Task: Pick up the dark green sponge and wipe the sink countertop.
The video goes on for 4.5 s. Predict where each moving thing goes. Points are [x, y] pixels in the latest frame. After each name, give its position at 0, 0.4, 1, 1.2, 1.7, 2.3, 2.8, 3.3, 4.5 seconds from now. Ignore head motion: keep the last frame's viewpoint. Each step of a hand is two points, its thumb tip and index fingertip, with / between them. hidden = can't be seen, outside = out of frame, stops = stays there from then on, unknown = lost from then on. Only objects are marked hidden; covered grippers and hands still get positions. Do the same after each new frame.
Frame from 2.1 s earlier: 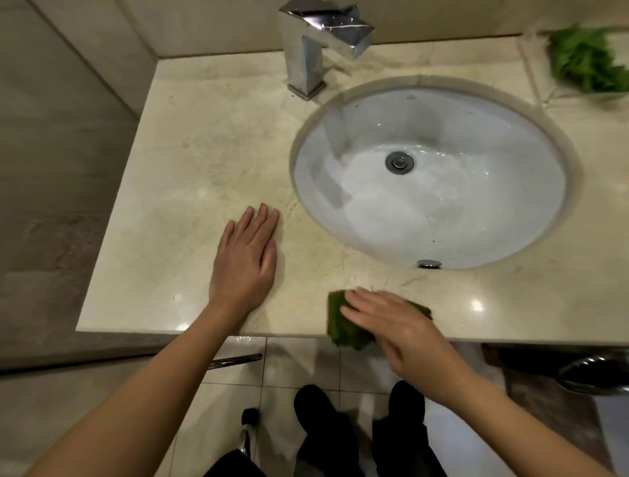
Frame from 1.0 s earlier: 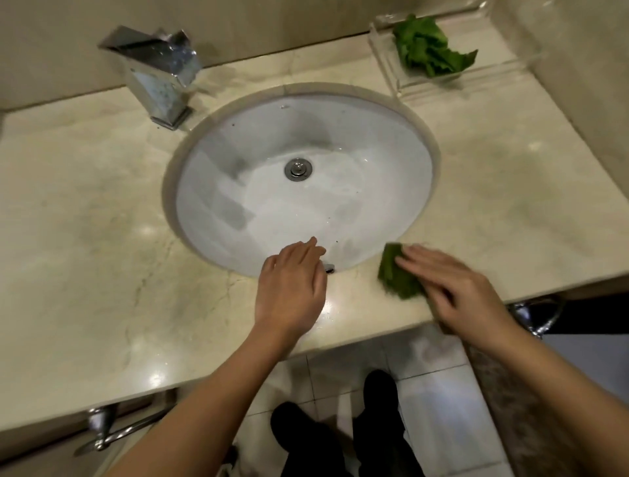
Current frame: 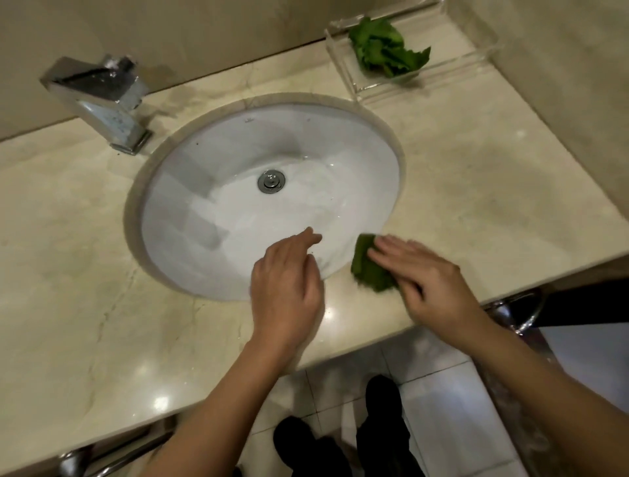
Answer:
dark green sponge: [378, 264] [431, 232] [491, 246] [457, 216] [480, 241] [535, 181] [521, 177] [512, 165] [504, 141]
left hand: [307, 259]/[316, 236] [381, 227]/[377, 207] [386, 232]/[378, 216] [386, 229]/[377, 210] [420, 196]/[421, 162] [447, 165]/[439, 132] [453, 162]/[442, 133] [453, 121]/[446, 102] [451, 124]/[447, 99]
right hand: [398, 276]/[373, 247] [448, 248]/[428, 218] [505, 261]/[485, 227] [472, 233]/[456, 198] [497, 258]/[477, 224] [547, 203]/[542, 165] [529, 199]/[529, 161] [534, 179]/[513, 151] [521, 155]/[508, 126]

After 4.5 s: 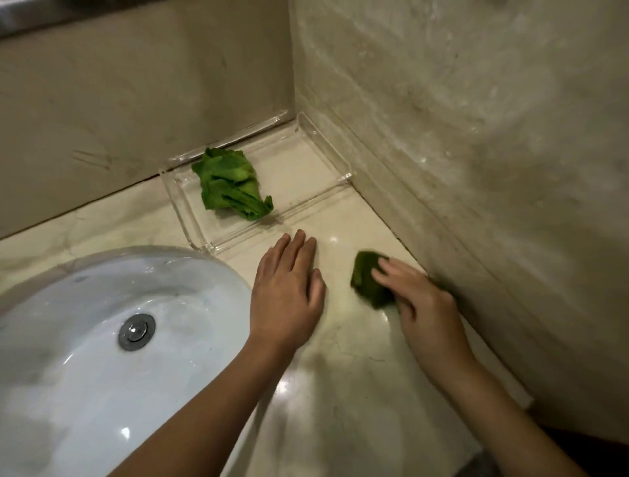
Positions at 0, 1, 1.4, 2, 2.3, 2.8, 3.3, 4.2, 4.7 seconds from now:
dark green sponge: [375, 280] [399, 309] [306, 308] [287, 287] [311, 382] [367, 312] [399, 362] [170, 379] [107, 227]
left hand: [315, 270]/[310, 236] [292, 304]/[294, 273] [208, 309]/[212, 281] [199, 325]/[202, 297] [211, 324]/[218, 296] [302, 294]/[300, 265] [299, 293]/[301, 263] [39, 455]/[65, 409] [36, 285]/[43, 261]
right hand: [396, 293]/[375, 266] [410, 323]/[396, 291] [313, 322]/[287, 299] [299, 290]/[274, 269] [319, 391]/[290, 374] [378, 319]/[358, 296] [413, 375]/[392, 344] [197, 375]/[156, 366] [126, 232]/[100, 216]

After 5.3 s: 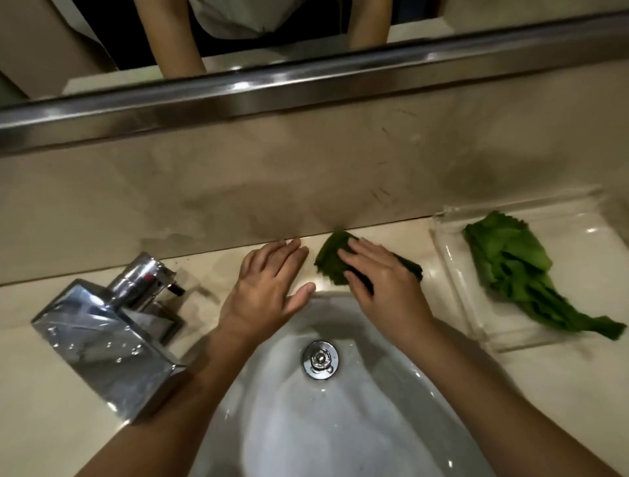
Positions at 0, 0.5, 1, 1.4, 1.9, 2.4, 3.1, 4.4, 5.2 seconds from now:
dark green sponge: [352, 261] [383, 269] [398, 248] [386, 254] [337, 268] [269, 278] [238, 280] [294, 260] [313, 262]
left hand: [311, 278]/[300, 250] [309, 279]/[300, 250] [310, 280]/[299, 251] [309, 280]/[300, 251] [275, 437]/[280, 397] [134, 369]/[116, 332] stops
right hand: [351, 270]/[346, 251] [392, 282]/[383, 260] [409, 267]/[406, 244] [393, 269]/[388, 249] [347, 280]/[333, 259] [269, 281]/[266, 264] [241, 287]/[232, 270] [303, 270]/[292, 254] [324, 266]/[313, 251]

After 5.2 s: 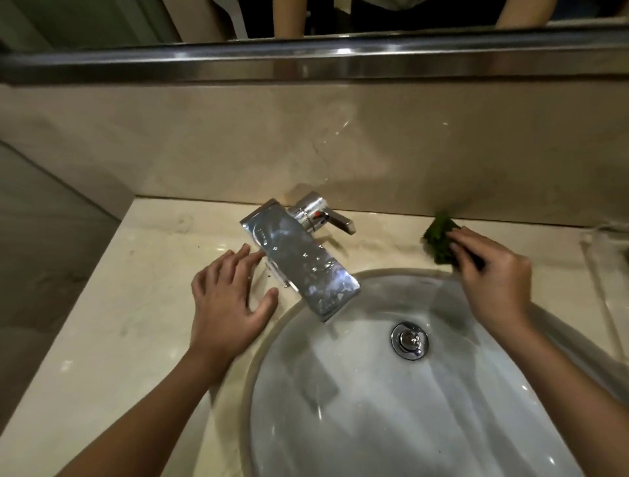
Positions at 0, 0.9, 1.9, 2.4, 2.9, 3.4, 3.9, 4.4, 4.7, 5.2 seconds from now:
dark green sponge: [446, 243] [274, 298] [305, 296] [306, 297] [313, 296] [336, 279] [308, 334] [395, 445] outside outside
left hand: [272, 289]/[260, 257] [194, 283]/[211, 257] [235, 271]/[247, 244] [234, 271]/[247, 243] [235, 268]/[245, 243] [236, 268]/[247, 242] [226, 282]/[240, 262] [246, 426]/[278, 389] outside/[410, 425] [594, 388]/[589, 345]
right hand: [457, 250]/[451, 232] [258, 323]/[248, 298] [287, 305]/[289, 291] [284, 309]/[287, 292] [284, 305]/[292, 289] [305, 290]/[315, 275] [281, 342]/[282, 320] outside outside outside

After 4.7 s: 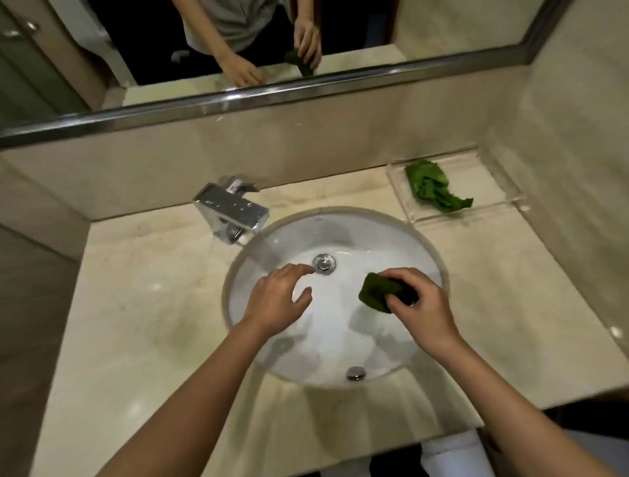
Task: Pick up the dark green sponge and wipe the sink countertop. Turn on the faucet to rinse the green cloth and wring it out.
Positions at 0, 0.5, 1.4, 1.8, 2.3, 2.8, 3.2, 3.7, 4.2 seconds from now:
dark green sponge: [385, 292] [479, 196] [466, 189] [466, 189] [466, 189] [466, 189] [466, 189] hidden hidden
green cloth: [432, 186] [432, 186] [422, 191] [419, 182] [321, 223] [300, 220] [303, 225] [280, 257] [272, 264]
chrome faucet handle: [244, 188] [244, 188] [244, 188] [244, 188] [244, 188] [252, 188] [253, 175] [249, 182] [249, 182]
left hand: [310, 287]/[312, 272] [385, 228]/[381, 212] [368, 201]/[361, 194] [357, 217]/[352, 208] [263, 240]/[256, 222] [263, 188]/[268, 170] [267, 180]/[266, 174] [195, 237]/[201, 227] [261, 258]/[255, 256]
right hand: [390, 300]/[377, 277] [495, 193]/[490, 172] [416, 193]/[415, 169] [412, 176]/[409, 160] [309, 224]/[303, 208] [291, 219]/[286, 204] [293, 222]/[289, 209] [267, 249]/[272, 235] [273, 242]/[271, 240]

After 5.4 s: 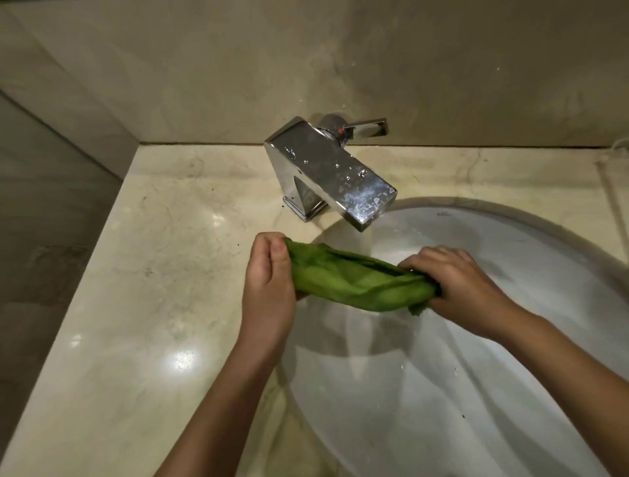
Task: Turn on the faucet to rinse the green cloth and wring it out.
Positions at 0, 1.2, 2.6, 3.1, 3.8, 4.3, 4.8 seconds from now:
green cloth: [356, 280] [386, 281] [400, 252] [361, 272] [382, 257] [359, 272] [376, 285]
left hand: [279, 235]/[295, 250] [370, 263]/[370, 258] [386, 271]/[373, 229] [345, 275]/[341, 264] [348, 224]/[361, 235] [336, 224]/[362, 252] [352, 235]/[367, 272]
right hand: [414, 303]/[395, 276] [388, 259]/[381, 243] [436, 225]/[430, 230] [375, 244]/[372, 243] [399, 227]/[392, 222] [370, 230]/[358, 258] [383, 234]/[374, 265]

